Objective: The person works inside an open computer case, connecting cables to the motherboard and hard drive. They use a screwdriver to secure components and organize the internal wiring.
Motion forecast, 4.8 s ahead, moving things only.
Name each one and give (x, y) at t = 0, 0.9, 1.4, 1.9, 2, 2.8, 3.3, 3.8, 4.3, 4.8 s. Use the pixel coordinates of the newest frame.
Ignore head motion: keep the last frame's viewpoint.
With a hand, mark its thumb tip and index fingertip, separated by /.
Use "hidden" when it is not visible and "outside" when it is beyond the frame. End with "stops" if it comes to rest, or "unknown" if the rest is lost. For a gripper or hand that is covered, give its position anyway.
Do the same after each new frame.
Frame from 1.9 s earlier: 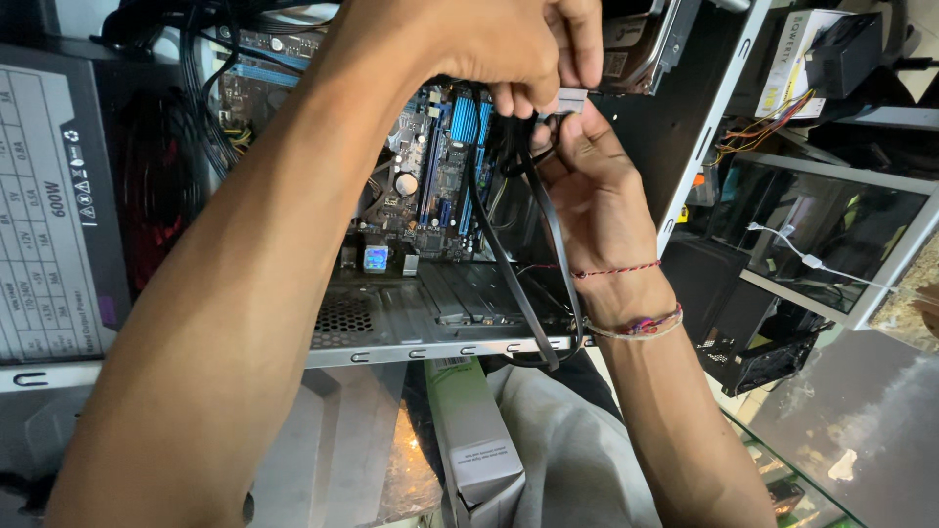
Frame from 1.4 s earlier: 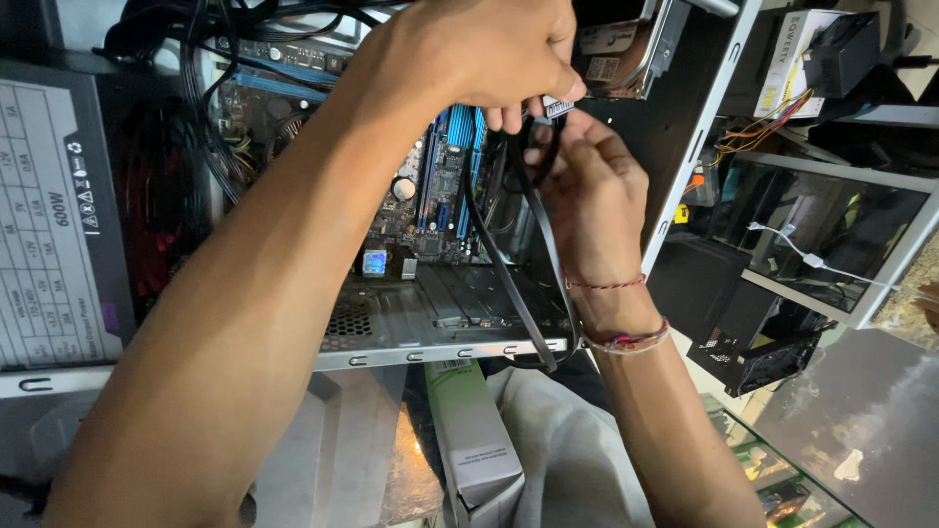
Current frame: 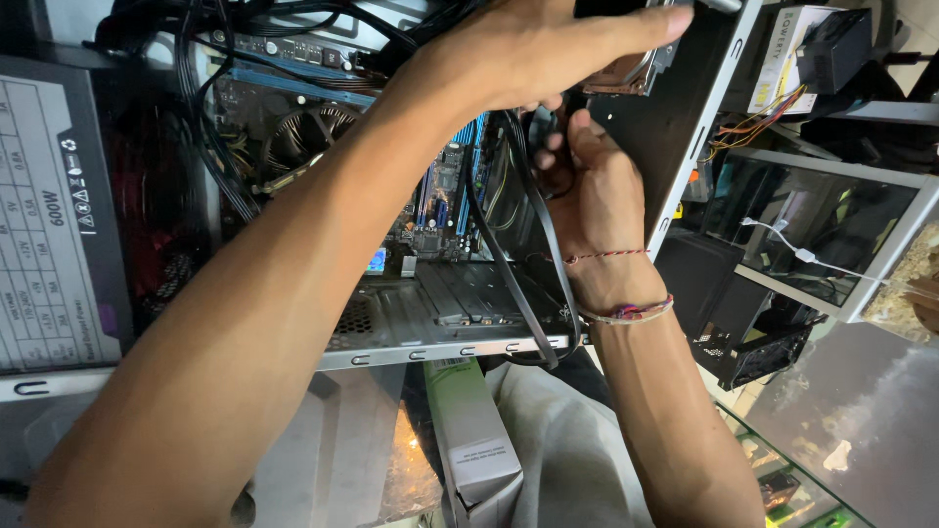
black SATA power cable: (566, 135) (565, 138) (565, 139) (567, 137) (566, 137) (557, 132) (555, 132) (554, 132) (558, 128) (542, 138)
left hand: (680, 22)/(622, 46) (675, 32)/(604, 62) (672, 32)/(631, 43) (672, 31)/(613, 49) (673, 33)/(614, 54) (670, 25)/(568, 21) (671, 24)/(584, 20) (674, 25)/(580, 56) (683, 21)/(579, 44) (580, 107)/(577, 21)
right hand: (578, 117)/(571, 123) (582, 118)/(566, 119) (577, 115)/(572, 120) (581, 110)/(571, 121) (580, 108)/(574, 121) (569, 101)/(571, 112) (567, 103)/(567, 112) (568, 101)/(567, 117) (572, 104)/(565, 102) (564, 110)/(549, 107)

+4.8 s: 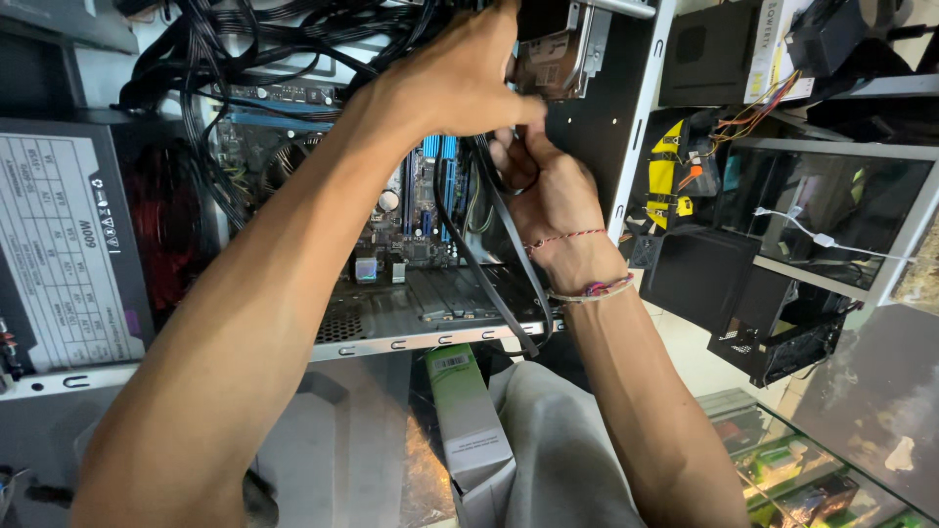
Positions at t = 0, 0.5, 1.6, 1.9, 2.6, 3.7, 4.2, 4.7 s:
left hand: (534, 119)/(525, 45) (592, 79)/(552, 2) (590, 83)/(548, 21) (592, 83)/(542, 22) (592, 82)/(547, 27) (487, 127)/(513, 39) (489, 137)/(502, 25) (476, 134)/(493, 33)
right hand: (530, 122)/(517, 121) (530, 123)/(532, 130) (526, 129)/(534, 133) (527, 133)/(526, 128) (531, 117)/(530, 131) (572, 175)/(578, 109) (555, 98)/(527, 32) (547, 126)/(530, 41)

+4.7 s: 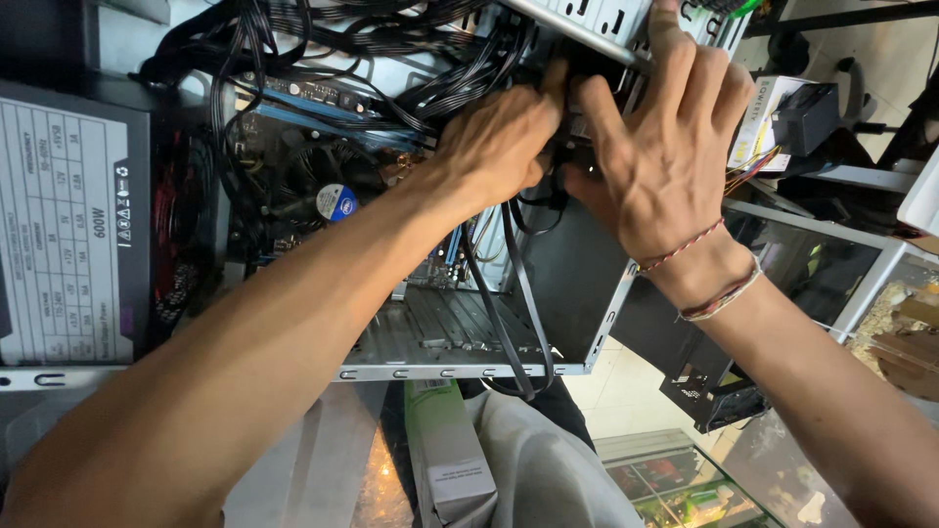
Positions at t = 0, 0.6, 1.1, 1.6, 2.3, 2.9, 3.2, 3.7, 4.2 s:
black SATA power cable: (546, 195) (546, 195) (546, 195) (546, 195) (590, 197) (579, 200) (566, 196) (541, 116) (528, 109)
left hand: (517, 159)/(553, 65) (533, 154)/(555, 68) (535, 158)/(556, 69) (573, 167)/(564, 90) (596, 113)/(656, 105) (600, 118)/(650, 114) (573, 167)/(573, 86) (550, 145)/(543, 135) (571, 163)/(555, 172)
right hand: (593, 165)/(603, 85) (585, 161)/(607, 78) (582, 165)/(600, 82) (607, 166)/(608, 82) (707, 120)/(664, 110) (718, 138)/(655, 117) (721, 131)/(660, 112) (702, 92)/(668, 99) (669, 131)/(658, 107)

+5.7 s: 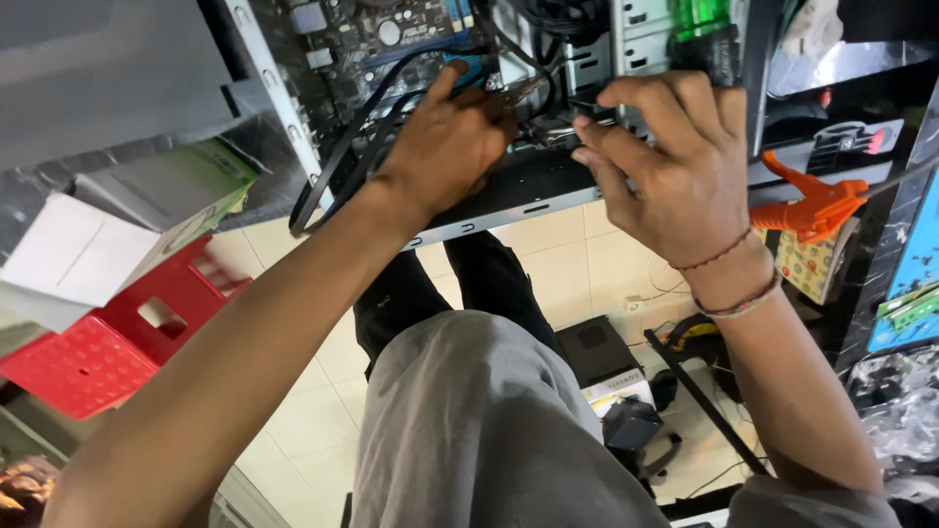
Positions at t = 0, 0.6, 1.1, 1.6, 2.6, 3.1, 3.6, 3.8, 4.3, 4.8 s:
black SATA power cable: (516, 117) (500, 113) (510, 124) (515, 133) (515, 138) (477, 136) (484, 155) (481, 152) (486, 144) (501, 151)
left hand: (471, 167)/(499, 138) (468, 169)/(509, 140) (515, 140)/(510, 137) (525, 141)/(518, 133) (525, 143)/(506, 177) (471, 111)/(465, 156) (480, 155)/(497, 165) (482, 163)/(500, 155) (479, 162)/(498, 148) (471, 168)/(496, 146)
right hand: (574, 132)/(593, 138) (636, 84)/(631, 80) (705, 60)/(707, 34) (688, 78)/(705, 34) (667, 43)/outside (661, 52)/outside (655, 71)/outside (656, 70)/outside (666, 85)/(689, 5) (714, 84)/(737, 101)

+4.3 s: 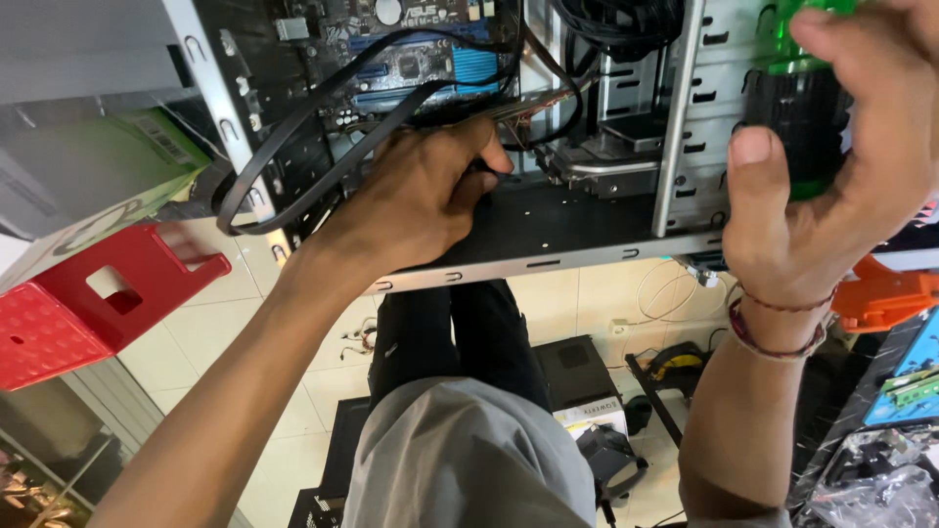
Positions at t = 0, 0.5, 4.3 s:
black SATA power cable: (487, 167) (504, 178) (535, 180)
left hand: (476, 188)/(501, 174) (465, 194)/(499, 171) (475, 176)/(472, 207)
right hand: (753, 141)/(798, 28) (778, 131)/(806, 156) (651, 204)/(642, 163)

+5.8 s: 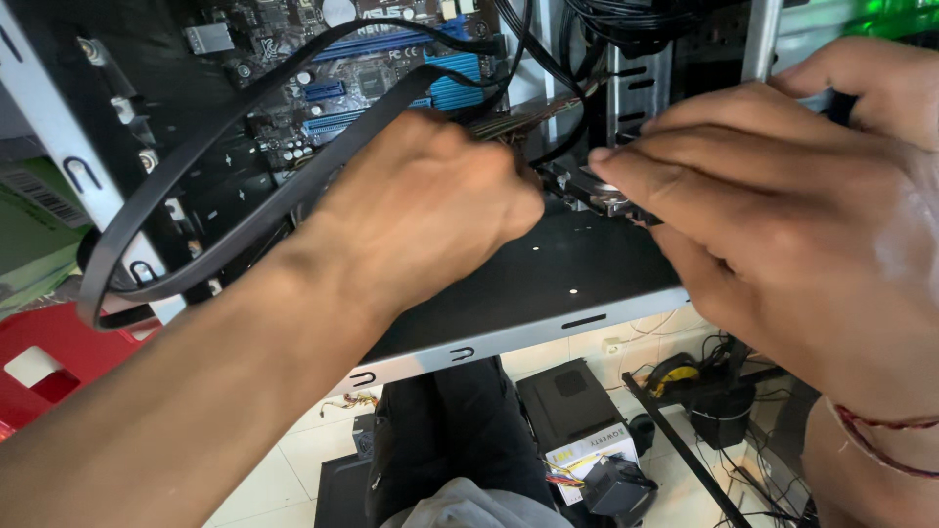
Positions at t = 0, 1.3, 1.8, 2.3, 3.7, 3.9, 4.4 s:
left hand: (468, 204)/(465, 242) (464, 205)/(489, 217) (464, 205)/(475, 217) (488, 198)/(501, 222) (547, 203)/(558, 198) (401, 313)/(488, 206) unknown
right hand: (655, 179)/(603, 151) (612, 236)/(592, 166) (615, 244)/(588, 167) (624, 238)/(594, 164) (563, 188)/(572, 178) (498, 166)/(491, 127) unknown

